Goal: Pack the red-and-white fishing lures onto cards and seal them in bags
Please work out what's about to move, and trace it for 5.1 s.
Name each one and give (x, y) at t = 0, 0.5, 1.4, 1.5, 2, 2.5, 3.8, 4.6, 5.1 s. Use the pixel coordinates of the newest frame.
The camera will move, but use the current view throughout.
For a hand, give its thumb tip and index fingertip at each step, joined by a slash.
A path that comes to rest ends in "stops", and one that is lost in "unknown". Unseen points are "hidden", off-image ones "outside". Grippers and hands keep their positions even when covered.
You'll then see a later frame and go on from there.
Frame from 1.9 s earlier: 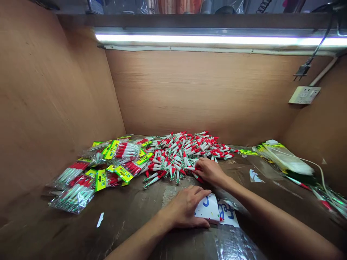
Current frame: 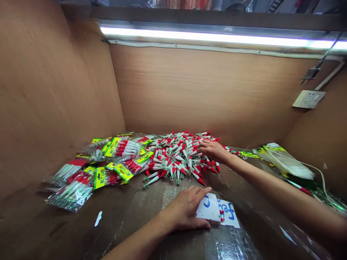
white card sleeve with blue lettering: (215, 209) (216, 211) (214, 211) (214, 211) (219, 206) (218, 208) (218, 207) (224, 211) (220, 214)
red-and-white fishing lure: hidden hidden (195, 154) (204, 165) (240, 191) (226, 209) hidden hidden hidden
left hand: (213, 232)/(213, 190) (213, 234)/(213, 190) (213, 235)/(212, 190) (213, 234)/(212, 189) (210, 226)/(212, 186) (214, 231)/(215, 187) (213, 232)/(212, 184) (217, 237)/(216, 188) (215, 239)/(215, 190)
right hand: (201, 151)/(197, 153) (194, 157)/(191, 157) (201, 157)/(201, 159) (211, 162)/(209, 163) (261, 196)/(252, 194) (229, 206)/(226, 208) (234, 162)/(235, 165) (228, 185)/(225, 185) (202, 161)/(203, 162)

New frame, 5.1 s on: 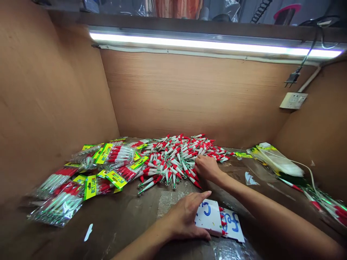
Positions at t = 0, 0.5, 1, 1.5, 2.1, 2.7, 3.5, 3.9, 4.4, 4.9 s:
white card sleeve with blue lettering: (215, 218) (215, 219) (218, 215) (222, 212) (226, 218) (225, 221) (222, 224) (222, 224) (234, 233) (246, 229)
clear bag with yellow header: hidden hidden hidden hidden hidden hidden (224, 174) (187, 232) (171, 211) (197, 215)
red-and-white fishing lure: (192, 162) (200, 156) (232, 184) (235, 203) (228, 210) (228, 212) hidden hidden hidden hidden
left hand: (211, 245)/(210, 193) (211, 245)/(211, 194) (211, 240)/(211, 192) (213, 233)/(214, 191) (219, 242)/(220, 199) (216, 243)/(222, 209) (201, 189)/(198, 170) (203, 202)/(197, 200) (190, 189)/(190, 196) (198, 200)/(198, 205)
right hand: (197, 164)/(198, 165) (204, 158)/(206, 158) (240, 189)/(237, 188) (246, 207)/(240, 206) (229, 210)/(226, 209) (227, 208)/(227, 209) (254, 180)/(248, 181) (225, 208)/(218, 199) (245, 250)/(218, 224) (260, 257)/(244, 214)

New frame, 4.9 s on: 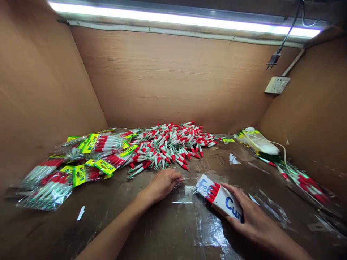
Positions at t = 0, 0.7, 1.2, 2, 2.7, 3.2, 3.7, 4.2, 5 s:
white card sleeve with blue lettering: (221, 199) (206, 202) (208, 204) (203, 204) (204, 198) (201, 199) (215, 199) (191, 144) (195, 171)
clear bag with yellow header: (182, 192) (165, 190) (172, 191) (176, 189) (176, 190) (175, 190) (178, 187) (181, 162) (201, 213)
left hand: (182, 180)/(183, 184) (199, 213)/(194, 193) (196, 203)/(199, 208) (188, 228)/(182, 194) (190, 235)/(185, 198) (195, 239)/(191, 195) (214, 220)/(212, 186) (187, 161)/(185, 144) (178, 163)/(199, 167)
right hand: (231, 218)/(222, 188) (220, 218)/(207, 184) (219, 221)/(207, 185) (212, 221)/(204, 194) (214, 211)/(206, 189) (209, 222)/(203, 191) (215, 211)/(218, 179) (232, 198)/(234, 172) (196, 157)/(192, 153)

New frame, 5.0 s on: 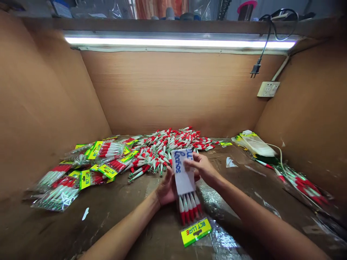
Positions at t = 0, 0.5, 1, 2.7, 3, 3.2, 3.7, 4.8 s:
white card sleeve with blue lettering: (183, 172) (220, 169) (220, 164) stops
clear bag with yellow header: (191, 212) (192, 212) (202, 213) (199, 215) (198, 213) (195, 209) (195, 210) (195, 223)
left hand: (171, 166)/(192, 169) (176, 164)/(191, 166) (193, 176)/(198, 179) (192, 176)/(198, 176) (192, 177)/(198, 176) (188, 174)/(193, 171) (188, 180)/(191, 180) (193, 210)/(199, 195)
right hand: (188, 160)/(185, 156) (211, 158)/(212, 153) (199, 171)/(196, 165) (297, 222)/(295, 204) (230, 192)/(222, 184) (199, 180)/(201, 182) (200, 179)/(197, 177) (208, 196)/(197, 195)

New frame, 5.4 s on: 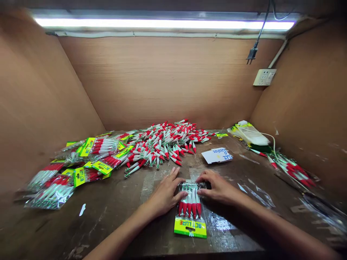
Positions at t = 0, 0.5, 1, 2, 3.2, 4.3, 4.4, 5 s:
white card sleeve with blue lettering: (217, 155) (216, 156) (189, 181) (176, 186) stops
clear bag with yellow header: (190, 211) (134, 164) (67, 151) stops
red-and-white fishing lure: hidden hidden hidden (171, 147) (191, 162) (189, 170) (188, 172) (187, 179)
red-and-white fishing lure: hidden hidden hidden hidden (179, 168) (177, 170) (179, 173) (180, 179)
left hand: (185, 194)/(185, 181) (133, 151)/(128, 148) (191, 200)/(185, 165) (182, 201)/(183, 176) (178, 173)/(178, 172) (175, 171)/(181, 168) (176, 172)/(182, 170) (175, 175)/(183, 171)
right hand: (200, 190)/(198, 183) (210, 166)/(207, 155) (199, 172)/(200, 169) (169, 146)/(172, 147) (193, 160)/(194, 167) (193, 169)/(190, 169) (192, 170)/(190, 170) (191, 175)/(189, 175)

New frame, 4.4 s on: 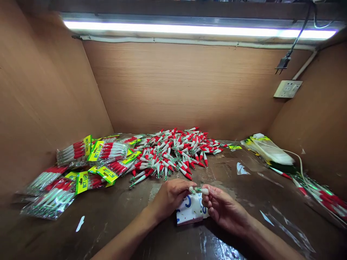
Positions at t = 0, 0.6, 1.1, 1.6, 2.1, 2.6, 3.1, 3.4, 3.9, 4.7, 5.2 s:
white card sleeve with blue lettering: (193, 209) (193, 209) (193, 209) (199, 201) (199, 198) (197, 197) (199, 201) (201, 202) (197, 190) (193, 196) (195, 196)
red-and-white fishing lure: (204, 191) (204, 201) (211, 179) (216, 185) (213, 187) (207, 197) (205, 203) stops
red-and-white fishing lure: (191, 189) (193, 197) (185, 177) (191, 171) (191, 171) (191, 171) (191, 171) (186, 168) (213, 174) (206, 193) hidden
left hand: (190, 189)/(197, 187) (189, 192)/(199, 189) (176, 182)/(185, 166) (189, 222)/(190, 189) (189, 216)/(191, 186) (188, 213)/(192, 184) (189, 218)/(193, 187) (189, 219)/(193, 187) (186, 206)/(189, 178) (188, 212)/(192, 184) (187, 213)/(189, 182)
right hand: (211, 189)/(206, 188) (210, 197)/(206, 194) (219, 181)/(214, 173) (224, 181)/(221, 185) (221, 181)/(222, 191) (211, 197)/(207, 196) (206, 180)/(201, 180) (189, 170)/(184, 167) (222, 174)/(220, 171) (206, 197)/(205, 201) (181, 152)/(180, 151)

